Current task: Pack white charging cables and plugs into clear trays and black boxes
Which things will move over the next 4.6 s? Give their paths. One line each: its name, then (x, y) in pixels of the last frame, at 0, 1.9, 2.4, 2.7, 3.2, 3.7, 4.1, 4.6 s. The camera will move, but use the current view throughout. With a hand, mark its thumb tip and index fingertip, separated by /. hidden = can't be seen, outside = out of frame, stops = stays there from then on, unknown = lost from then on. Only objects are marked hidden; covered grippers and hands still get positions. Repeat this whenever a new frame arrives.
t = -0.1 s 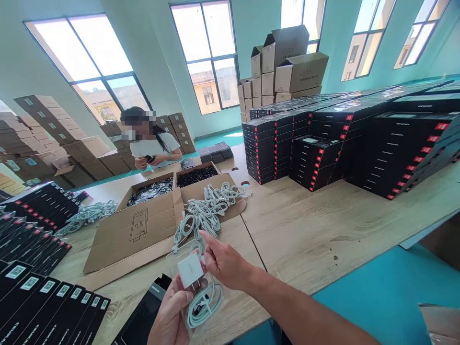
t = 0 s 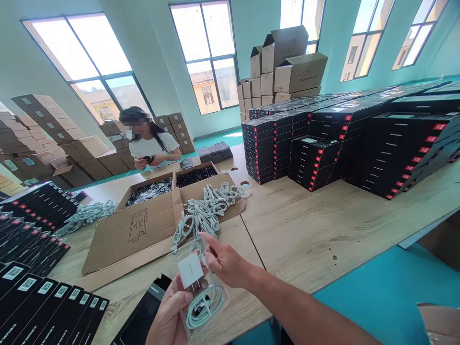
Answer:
black retail box: (142, 316) (162, 306) (157, 310) (154, 312) (148, 316) (158, 323) (150, 336) (150, 338)
clear tray with white plug and cable: (198, 287) (153, 275) hidden hidden hidden (161, 321) (153, 339) (153, 341)
left hand: (198, 290)/(195, 255) (176, 315)/(162, 270) unknown
right hand: (206, 255)/(196, 235) (156, 283)/(148, 245) unknown

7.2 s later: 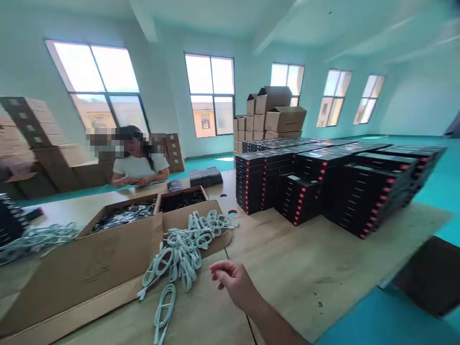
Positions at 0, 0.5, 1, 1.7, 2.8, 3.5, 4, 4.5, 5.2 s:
black retail box: (300, 181) (304, 180) (174, 326) (163, 324) outside outside stops
clear tray with white plug: hidden hidden (166, 323) hidden hidden (215, 301) stops
coiled white charging cable: (165, 312) (165, 312) (165, 312) (165, 312) (165, 312) (165, 312) (162, 324) (145, 334) (174, 331)
right hand: (216, 272)/(211, 272) (304, 189)/(301, 179) outside (182, 334)/(174, 299) (166, 327)/(171, 318) (220, 265)/(219, 269) (173, 303)/(171, 312) (157, 326)/(156, 326) (187, 305)/(189, 276)

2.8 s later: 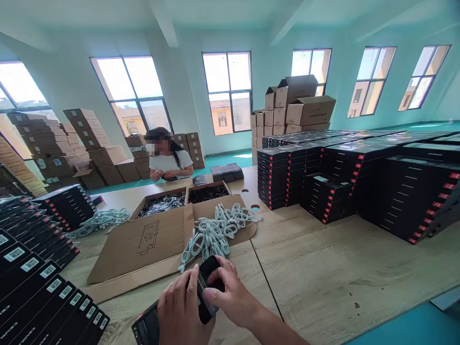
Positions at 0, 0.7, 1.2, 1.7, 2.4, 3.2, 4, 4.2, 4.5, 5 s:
black retail box: (180, 305) (142, 323) stops
coiled white charging cable: (207, 272) (207, 272) (193, 293) (186, 296) (220, 293) (223, 339) (225, 311) (233, 317) (229, 317) (255, 295)
left hand: (201, 296)/(198, 267) (195, 311)/(196, 290) (192, 318)/(187, 299) (195, 286)/(200, 280) (221, 305)/(220, 302) (216, 337)/outside (224, 309)/(227, 323) (229, 307)/(232, 303) (226, 309)/(221, 288) (229, 302)/(233, 303)
right hand: (204, 293)/(207, 286) (244, 250)/(244, 253) (205, 278)/(203, 284) (198, 290)/(197, 291) (221, 277)/(220, 255) (223, 324)/(226, 324) (226, 299)/(219, 295) (221, 290)/(210, 286) (221, 277)/(211, 302) (249, 256)/(242, 283)

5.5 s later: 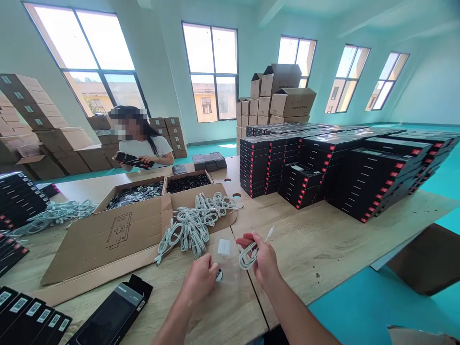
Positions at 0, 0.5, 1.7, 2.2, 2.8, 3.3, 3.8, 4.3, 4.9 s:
clear tray with white plug: (226, 262) (197, 260) (192, 272) (189, 273) (187, 275) (182, 282) (177, 285) (183, 288) (184, 291)
coiled white charging cable: (249, 255) (207, 275) (207, 284) (204, 285) (200, 289) (196, 293) (194, 297) (195, 309) (193, 313)
left hand: (220, 262)/(213, 270) (197, 270)/(197, 259) (200, 280)/(198, 271) (201, 277)/(196, 272) (194, 285)/(196, 270) (189, 287)/(190, 267) (187, 287)/(184, 266) (194, 291)/(186, 273) (191, 295)/(186, 272)
right hand: (254, 227)/(246, 236) (209, 256)/(202, 247) (207, 275)/(200, 264) (201, 275)/(196, 265) (204, 281)/(197, 269) (195, 278)/(188, 272) (205, 272)/(202, 265) (197, 268)/(192, 266) (203, 287)/(189, 269)

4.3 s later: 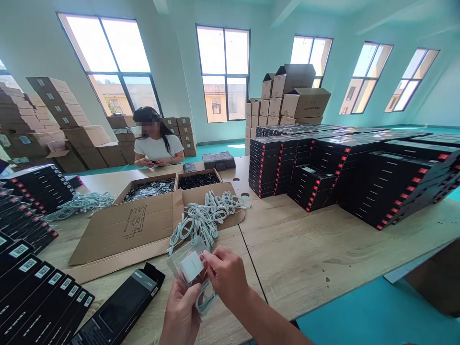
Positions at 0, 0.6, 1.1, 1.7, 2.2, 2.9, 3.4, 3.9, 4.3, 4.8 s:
black retail box: (122, 307) (122, 307) (122, 307) (122, 307) (122, 307) (122, 307) (122, 307) (122, 307) (152, 283) (142, 296)
clear tray with white plug: (193, 276) (195, 279) (192, 285) (187, 281) (186, 280) (195, 287) (197, 287) (211, 294) (224, 279) (210, 290)
coiled white charging cable: (204, 296) (202, 300) (202, 302) (197, 299) (197, 298) (203, 309) (207, 305) (214, 322) (225, 302) (212, 319)
left hand: (205, 280)/(196, 263) (201, 283)/(195, 262) (197, 290)/(191, 265) (191, 286)/(183, 258) (191, 286)/(183, 255) (197, 296)/(194, 263) (200, 292)/(199, 264) (210, 297)/(208, 264) (173, 262)/(160, 255) (219, 270)/(197, 248)
right hand: (207, 259)/(202, 257) (211, 277)/(199, 260) (214, 279)/(195, 264) (202, 270)/(191, 258) (205, 274)/(200, 252) (214, 266)/(207, 246) (212, 272)/(208, 252) (218, 257)/(212, 241) (231, 245)/(226, 242) (214, 260)/(208, 252)

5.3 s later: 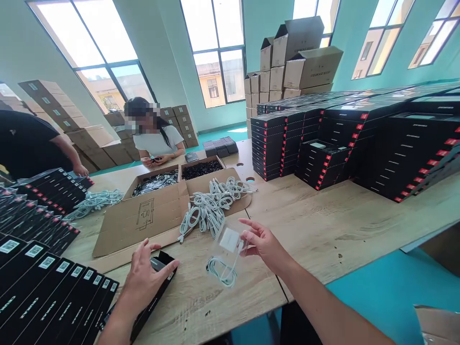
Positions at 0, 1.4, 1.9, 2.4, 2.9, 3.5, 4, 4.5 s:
black retail box: (147, 286) (206, 264) (200, 263) (206, 257) (207, 262) (205, 266) (216, 256) (217, 258)
clear tray with white plug: (226, 252) (199, 237) (187, 246) (207, 259) (205, 262) (204, 266) (215, 244) (216, 246)
coiled white charging cable: (221, 271) hidden hidden hidden hidden hidden (226, 241) (227, 244)
left hand: (179, 257)/(165, 245) (221, 263)/(179, 242) (190, 262)/(162, 239) (193, 261)/(185, 245) (188, 259)/(183, 253) (182, 257)/(193, 253) (203, 277)/(194, 248) (201, 280)/(194, 252)
right hand: (241, 231)/(237, 221) (211, 240)/(195, 235) (199, 234)/(188, 240) (217, 239)/(217, 234) (214, 244)/(212, 237) (212, 255)/(207, 251) (228, 217)/(224, 213) (225, 221)/(222, 215)

